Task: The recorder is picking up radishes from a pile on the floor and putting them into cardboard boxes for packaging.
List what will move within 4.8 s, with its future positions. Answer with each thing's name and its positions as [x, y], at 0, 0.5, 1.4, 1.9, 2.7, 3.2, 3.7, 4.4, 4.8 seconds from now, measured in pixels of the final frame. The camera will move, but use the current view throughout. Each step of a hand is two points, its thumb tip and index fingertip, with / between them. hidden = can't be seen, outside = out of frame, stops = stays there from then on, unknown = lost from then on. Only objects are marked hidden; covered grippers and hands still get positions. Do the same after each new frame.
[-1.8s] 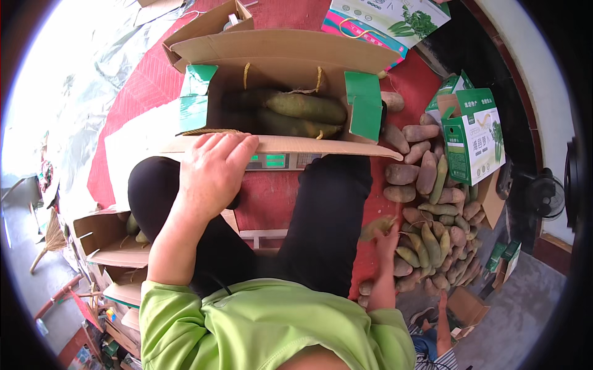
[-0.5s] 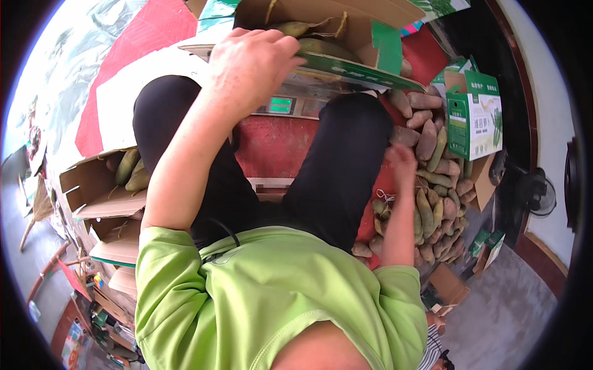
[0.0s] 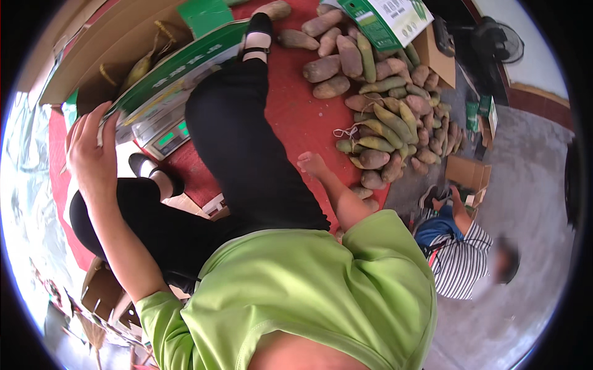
long green radish: hidden hidden hidden [376, 128] outside [184, 54] stops
left hand: [113, 113]/[108, 103] [106, 120]/[104, 106] [125, 115]/[112, 102] [126, 111]/[115, 95] [128, 124]/[118, 105] [122, 107]/[113, 88] [124, 107]/[116, 88] [124, 109]/[117, 100] [125, 117]/[125, 112]
right hand: [298, 164]/[300, 161] [355, 150]/[357, 141] [363, 139]/[365, 139] [390, 123]/[383, 122] outside [304, 12]/[300, 5] [315, 87]/[311, 81] outside outside

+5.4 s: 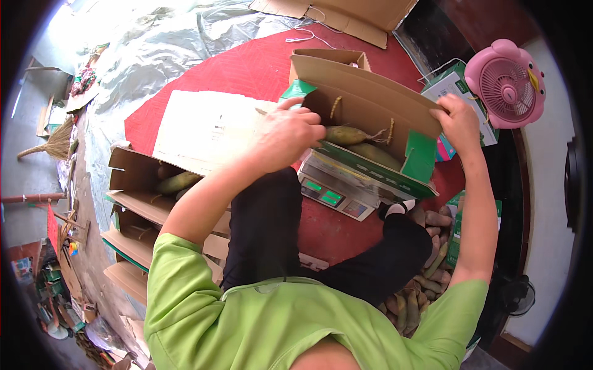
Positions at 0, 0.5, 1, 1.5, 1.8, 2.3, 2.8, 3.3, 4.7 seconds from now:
green and white cardboard box: [361, 134] [233, 113] [196, 139] [188, 134] stops
green and white cardboard box: [477, 227] [477, 227] [477, 227] [477, 227] [477, 227] [477, 227] [482, 231] [495, 246] [383, 163]
left hand: [310, 142]/[312, 140] [179, 134]/[179, 135] [145, 150]/[150, 147] [257, 141]/[267, 135] [377, 214]/[385, 209] [354, 196]/[357, 191] [351, 201]/[355, 196] [352, 199]/[357, 194] [357, 176]/[383, 159]
right hand: [435, 111]/[440, 110] [286, 78]/[291, 72] [238, 124]/[245, 120] [397, 168]/[396, 165] [438, 211]/[443, 208] [438, 230]/[452, 230] [448, 221]/[456, 228] [490, 239]/[489, 241] [435, 194]/[431, 190]

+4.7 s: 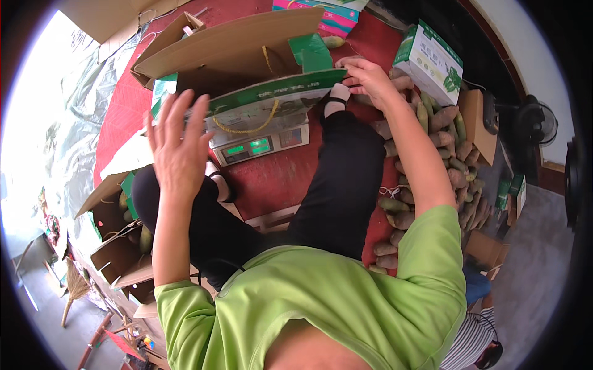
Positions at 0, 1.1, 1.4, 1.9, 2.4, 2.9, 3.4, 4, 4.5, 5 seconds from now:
brownish radish: [391, 148] [391, 148] [391, 148] [385, 151] [374, 141] [400, 41] [218, 81] hidden hidden hidden
left hand: [206, 132]/[204, 98] [180, 234]/[171, 230] [191, 237]/[183, 232] [202, 215]/[201, 193] [207, 152]/[193, 125] [209, 118]/[208, 113] [220, 123]/[221, 121] [215, 134]/[218, 129] [213, 123]/[214, 116] [211, 117]/[210, 111]
right hand: [345, 66]/[341, 65] [368, 169]/[368, 168] [377, 149]/[387, 154] [383, 149]/[388, 157] [366, 152]/[378, 147] [398, 77]/[417, 37] [245, 94]/[222, 70] [224, 120]/[220, 116] [239, 49]/[226, 29] [368, 147]/[371, 142]

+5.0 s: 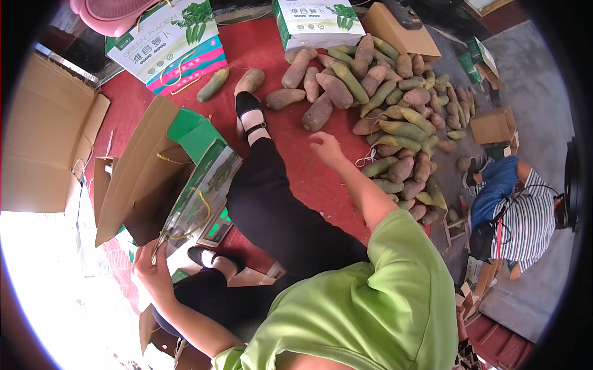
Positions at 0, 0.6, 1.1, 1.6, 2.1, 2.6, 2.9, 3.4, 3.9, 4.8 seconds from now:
long purple radish: [335, 91] [332, 88] [327, 87] [323, 101] [188, 103] [177, 194] [195, 175] [196, 167] stops
left hand: [161, 245]/[157, 242] [159, 253]/[155, 249] [164, 257]/[156, 253] [169, 251]/[163, 245] [173, 249]/[169, 244] [178, 248]/[178, 242] [180, 248]/[181, 240] [165, 251]/[163, 243] [164, 249]/[163, 242] [170, 256]/[166, 245]
right hand: [311, 144]/[311, 138] [339, 108]/[355, 94] [331, 106]/[350, 92] [337, 105]/[338, 109] [231, 93]/[218, 72] [193, 184]/[179, 167] [210, 165]/[196, 154] [133, 157]/[124, 148] [319, 163]/[318, 160] [298, 146]/[302, 141]

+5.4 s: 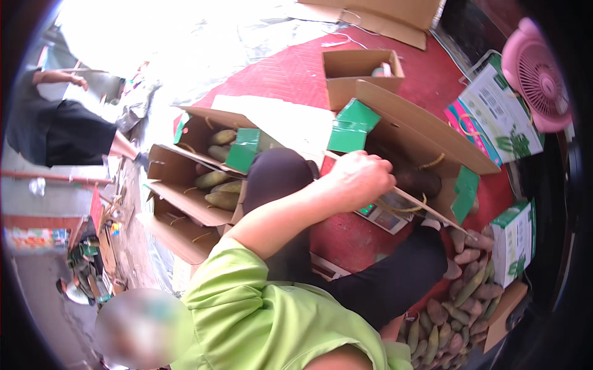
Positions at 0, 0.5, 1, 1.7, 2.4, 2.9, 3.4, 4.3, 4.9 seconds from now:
green radish: hidden [499, 275] [431, 168] hidden hidden [389, 180] [389, 180] hidden hidden
thick purple radish: [451, 269] [451, 269] [451, 269] [451, 269] [451, 269] [447, 266] [436, 270] [482, 183] [442, 203]
left hand: [376, 190]/[379, 187] [378, 189]/[383, 186] [379, 189]/[382, 186] [364, 179]/[373, 173] [372, 177]/[379, 173] [361, 187]/[379, 179] [375, 189]/[385, 182] [381, 187]/[387, 183] [373, 179]/[379, 175]
right hand: [445, 249]/[451, 248] [509, 292]/[509, 294] [471, 178]/[474, 164] [418, 267]/[418, 258] [422, 265]/[422, 268] [444, 259]/[438, 274] [436, 272]/[431, 272] [479, 216]/[488, 172] [438, 173]/[445, 155]

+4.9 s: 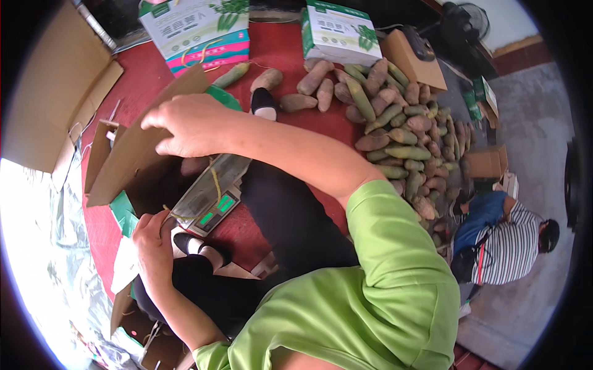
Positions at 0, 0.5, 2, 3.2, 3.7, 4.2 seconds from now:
green radish with long root: hidden [377, 184] [377, 177] [236, 94] [192, 162] hidden
left hand: [166, 223]/[165, 213] [161, 220]/[160, 208] [161, 215]/[156, 211] [167, 228]/[163, 221] [156, 227]/[154, 217] [138, 219]/[138, 208]
right hand: [175, 151]/[164, 135] [313, 166]/[312, 161] [357, 177]/[358, 177] [314, 43]/[289, 63] [300, 114]/[294, 107] [321, 218]/[320, 218]

